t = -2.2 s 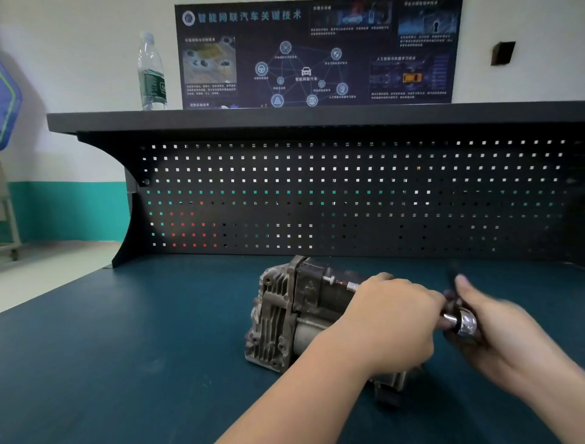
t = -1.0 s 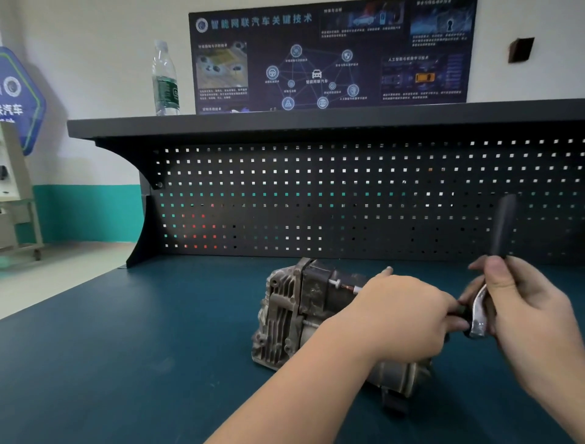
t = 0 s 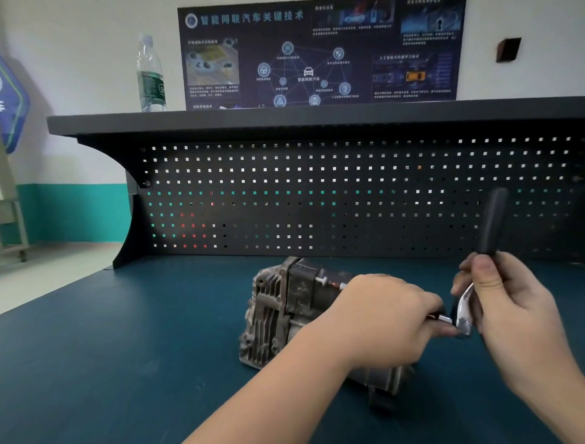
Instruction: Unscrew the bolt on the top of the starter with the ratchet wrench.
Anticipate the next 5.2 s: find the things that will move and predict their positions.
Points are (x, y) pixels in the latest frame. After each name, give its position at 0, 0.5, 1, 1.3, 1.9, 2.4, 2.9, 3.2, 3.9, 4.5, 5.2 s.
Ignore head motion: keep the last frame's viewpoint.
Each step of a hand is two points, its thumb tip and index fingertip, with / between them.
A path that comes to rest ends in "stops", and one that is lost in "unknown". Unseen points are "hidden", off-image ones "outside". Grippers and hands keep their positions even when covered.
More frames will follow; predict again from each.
ratchet wrench with black handle: (479, 270) (466, 283) (460, 300) (491, 266) (462, 296) (463, 291) (463, 293) (489, 264) (477, 270) (461, 305) (483, 290)
gray metal starter body: (294, 328) (291, 331) (291, 329) (291, 330) (292, 331) (292, 330) (293, 328) (292, 328) (294, 326) (335, 358) (326, 344)
chrome extension bar: (439, 317) (445, 313) (446, 313) (446, 312) (446, 316) (444, 317) (444, 315) (444, 313) (440, 314) (421, 327) (420, 311)
small chrome bit socket: (343, 287) (343, 287) (342, 286) (340, 286) (343, 288) (343, 287) (342, 287) (342, 287) (343, 287) (352, 289) (362, 292)
left hand: (454, 318)/(430, 314) (440, 309)/(428, 311) (429, 309)/(435, 311) (424, 308)/(436, 311) (424, 312)/(434, 316) (427, 310)/(426, 316) (430, 309)/(433, 314) (433, 311)/(433, 316) (435, 310)/(433, 308) (418, 312)/(426, 289) (336, 276)/(330, 273)
right hand: (486, 252)/(462, 270) (465, 251)/(451, 273) (457, 260)/(448, 285) (493, 246)/(470, 264) (461, 258)/(448, 284) (460, 255)/(446, 278) (455, 257)/(445, 278) (486, 249)/(465, 263) (473, 249)/(456, 268) (459, 273)/(440, 294) (484, 257)/(461, 279)

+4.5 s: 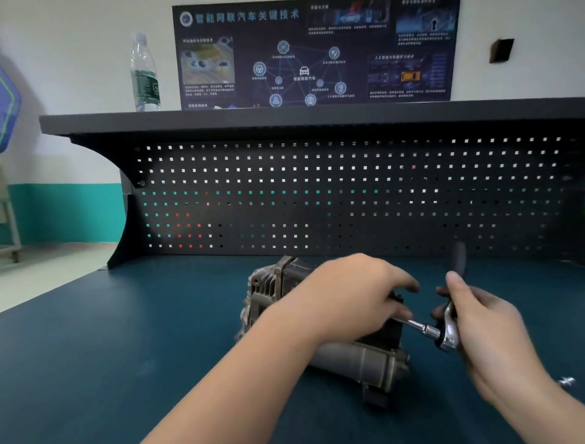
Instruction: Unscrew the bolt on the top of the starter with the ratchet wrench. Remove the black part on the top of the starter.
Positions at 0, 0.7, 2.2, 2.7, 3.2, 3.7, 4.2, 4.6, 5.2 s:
ratchet wrench with black handle: (452, 302) (473, 288) (494, 361) (475, 380) stops
gray metal starter body: (329, 355) (321, 342) (320, 342) (320, 344) (321, 342) (328, 350) (329, 348) (323, 348) (320, 335)
black cylindrical starter part: (370, 331) (370, 331) (370, 331) (370, 331) (370, 331) (363, 302) (364, 302) (359, 300) (440, 250)
silver bolt: hidden hidden (344, 284) (351, 284) (340, 280) (418, 289) (409, 304) stops
chrome extension bar: (413, 324) (413, 309) (471, 328) (476, 340) (482, 353) stops
small chrome bit socket: (346, 288) (357, 291) (451, 313) (453, 315) stops
left hand: (410, 310)/(418, 287) (330, 275)/(324, 272) (348, 284)/(337, 281) (355, 283)/(342, 276) (347, 290)/(355, 247) (367, 320)/(362, 259) (358, 315)/(360, 259) (349, 312)/(346, 241) (298, 245)/(309, 269)
right hand: (451, 271)/(432, 291) (474, 256)/(453, 276) (483, 381)/(495, 372) (357, 300)/(343, 271) (354, 288)/(353, 279) (427, 292)/(427, 296) (394, 263)/(404, 263) (370, 337)/(358, 270) (433, 260)/(450, 260)

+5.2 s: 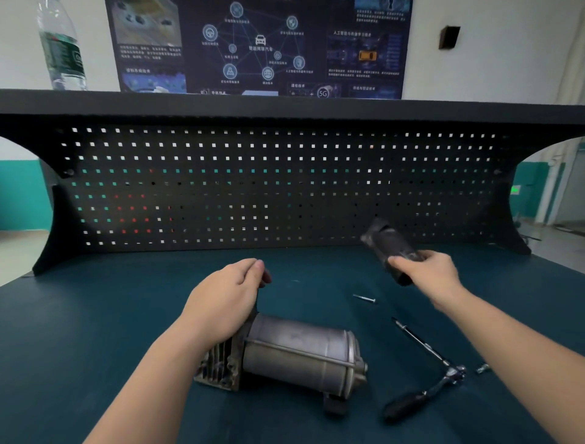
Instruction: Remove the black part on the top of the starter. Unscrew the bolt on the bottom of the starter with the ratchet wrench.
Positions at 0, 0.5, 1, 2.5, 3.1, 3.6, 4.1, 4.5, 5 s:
ratchet wrench with black handle: (425, 395) (425, 395) (441, 405) hidden hidden hidden hidden hidden hidden
gray metal starter body: (282, 350) (279, 350) (252, 358) (247, 355) stops
black cylindrical starter part: (393, 250) (392, 277) (403, 289) stops
chrome extension bar: (428, 347) (428, 347) (418, 339) outside outside outside outside outside outside
left hand: (258, 259)/(270, 282) (259, 261)/(267, 279) (251, 269)/(265, 260) outside outside outside outside outside outside
right hand: (387, 260)/(401, 257) (380, 292)/(413, 283) (431, 356)/(435, 356) outside (505, 405)/(521, 427) outside outside outside outside

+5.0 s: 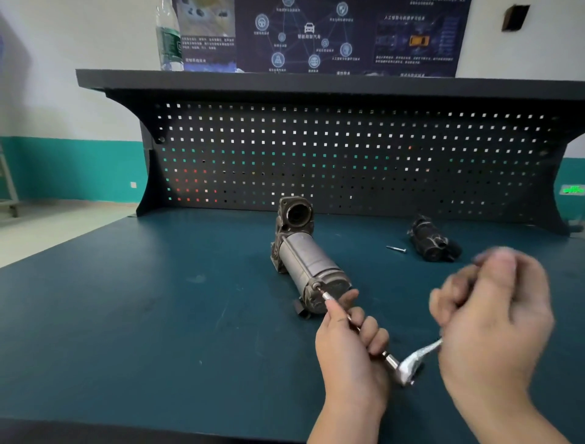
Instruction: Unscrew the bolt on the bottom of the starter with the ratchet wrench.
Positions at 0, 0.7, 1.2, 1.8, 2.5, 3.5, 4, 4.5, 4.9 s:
ratchet wrench with black handle: (434, 346) (448, 303) (445, 329) (393, 346) (437, 348) (468, 340) (456, 359) (415, 364) (445, 338)
chrome extension bar: (360, 331) (359, 332) (356, 338) (339, 331) (352, 345) (381, 340) (378, 342) (361, 329) (375, 341)
small chrome bit socket: (326, 297) (329, 300) (320, 302) (315, 304) (320, 301) (343, 302) stops
left hand: (328, 299)/(355, 295) (376, 335)/(376, 351) (366, 329)/(376, 339) (364, 333)/(372, 348) (321, 309)/(309, 274) (385, 331)/(398, 342) (387, 331)/(395, 340) (387, 337)/(396, 347) (393, 328)/(397, 337)
right hand: (509, 254)/(484, 268) (429, 268)/(416, 262) (431, 281)/(438, 285) (369, 311)/(381, 301) (471, 282)/(463, 315) (452, 291)/(448, 294) (428, 318)/(432, 319) (388, 335)/(397, 330) (421, 298)/(424, 311)

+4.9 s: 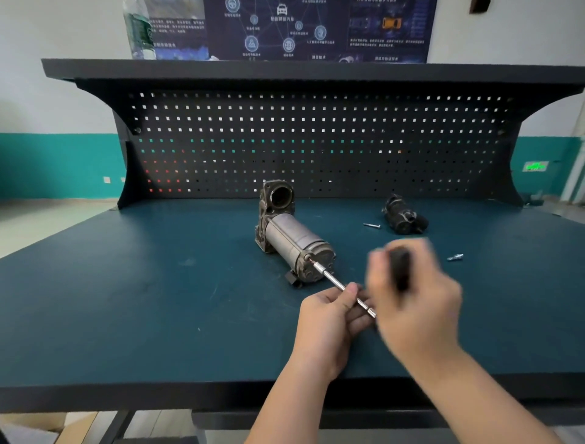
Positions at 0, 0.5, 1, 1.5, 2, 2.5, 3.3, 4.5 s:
ratchet wrench with black handle: (398, 279) (397, 270) (415, 264) (424, 270) (414, 291) (412, 290) (328, 317) (430, 312)
chrome extension bar: (348, 293) (350, 292) (349, 296) (346, 296) (345, 298) (341, 296) (331, 279) (362, 316)
small chrome bit socket: (319, 267) (319, 268) (319, 270) (314, 268) (313, 269) (311, 268) (314, 264) (318, 288)
left hand: (364, 286)/(368, 292) (365, 285)/(371, 292) (357, 287)/(367, 292) (355, 290)/(365, 297) (357, 291)/(367, 296) (356, 293)/(362, 293) (366, 291)/(374, 296) (339, 279)/(350, 279)
right hand: (378, 249)/(383, 262) (379, 240)/(386, 253) (398, 230)/(399, 248) (416, 234)/(412, 258) (435, 235)/(422, 260) (435, 232)/(420, 259) (314, 287)/(327, 305) (438, 256)/(428, 280)

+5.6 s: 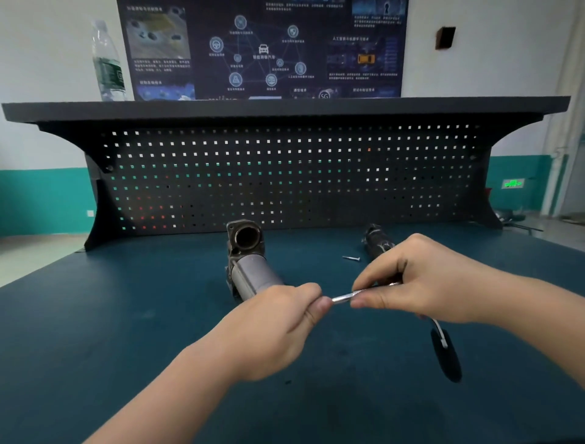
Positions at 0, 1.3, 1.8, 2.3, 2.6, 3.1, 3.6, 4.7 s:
ratchet wrench with black handle: (437, 330) (411, 310) (422, 304) (441, 285) (425, 295) (423, 306) (416, 314) (342, 341)
chrome extension bar: (346, 297) (356, 271) (347, 269) (383, 277) (387, 281) (381, 280) stops
small chrome bit socket: (324, 301) hidden hidden hidden hidden (370, 280) (372, 272) (308, 317)
left hand: (336, 306)/(310, 320) (349, 268)/(341, 280) (339, 267)/(336, 280) (385, 277)/(378, 277) (382, 277)/(379, 261) (372, 286)/(375, 282) (363, 281)/(372, 275) (308, 309)/(333, 321)
right hand: (345, 304)/(346, 308) (386, 258)/(363, 261) (414, 259)/(386, 246) (440, 248)/(438, 248) (413, 261)/(411, 264) (395, 258)/(393, 262) (389, 263)/(387, 266) (325, 340)/(323, 343)

